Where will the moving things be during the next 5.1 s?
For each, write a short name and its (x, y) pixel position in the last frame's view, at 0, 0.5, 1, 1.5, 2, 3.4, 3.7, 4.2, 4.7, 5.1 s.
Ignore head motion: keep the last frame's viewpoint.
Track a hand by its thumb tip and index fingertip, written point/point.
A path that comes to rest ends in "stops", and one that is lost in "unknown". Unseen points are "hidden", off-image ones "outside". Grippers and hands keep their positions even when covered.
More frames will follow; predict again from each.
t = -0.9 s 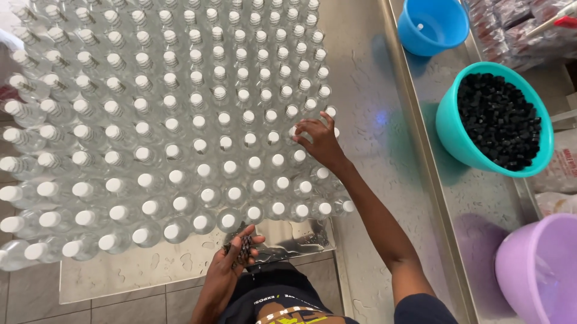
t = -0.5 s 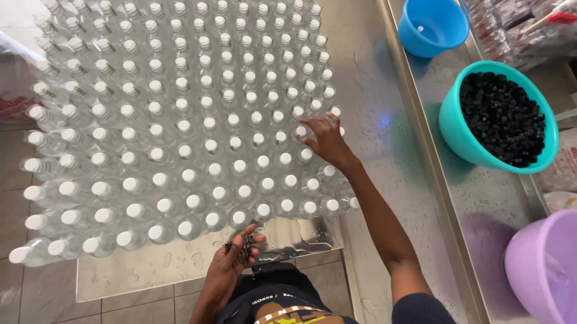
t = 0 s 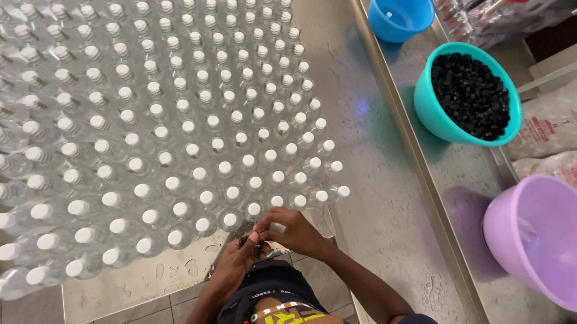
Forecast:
bunch of black-printed clear seal bands: (252, 243) (249, 241) (239, 244) (240, 242) (236, 245) (243, 246) (253, 235) (268, 239) (266, 232) (265, 230)
clear plastic seal band: hidden (258, 220) (300, 112) (300, 117) stops
clear plastic seal band: hidden hidden hidden hidden hidden hidden hidden (272, 225) (291, 164) (322, 122)
left hand: (253, 233)/(268, 240) (248, 230)/(263, 225) (232, 232)/(248, 223) (233, 231)/(249, 223) (230, 233)/(246, 224) (238, 230)/(254, 222) (248, 225)/(265, 216) (268, 231)/(283, 226) (263, 219)/(277, 212) (259, 216)/(275, 210)
right hand: (257, 237)/(257, 230) (265, 212)/(261, 207) (301, 112)/(296, 107) (301, 116)/(305, 112) (300, 121)/(302, 118) (305, 129)/(308, 114) (280, 209)/(279, 197) (274, 230)/(269, 219) (306, 159)/(304, 155) (324, 119)/(321, 114)

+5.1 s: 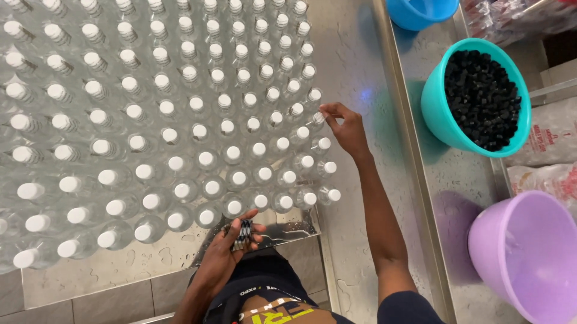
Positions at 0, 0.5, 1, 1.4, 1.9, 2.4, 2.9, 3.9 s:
bunch of black-printed clear seal bands: (243, 234) (247, 233) (249, 238) (254, 237) (249, 245) (243, 241) (233, 237) (234, 241)
clear plastic seal band: hidden hidden hidden hidden (252, 236) (276, 181) (300, 133) (294, 138)
left hand: (237, 219)/(257, 211) (242, 220)/(261, 212) (244, 224)/(262, 217) (249, 226)/(267, 221) (251, 236)/(266, 246) (239, 233)/(259, 224) (225, 230)/(247, 221) (234, 234)/(256, 234)
right hand: (322, 114)/(319, 109) (320, 125)/(322, 110) (319, 127)/(319, 108) (269, 230)/(264, 215) (256, 239)/(254, 229) (282, 179)/(282, 173) (303, 133)/(305, 127) (241, 240)/(238, 228)

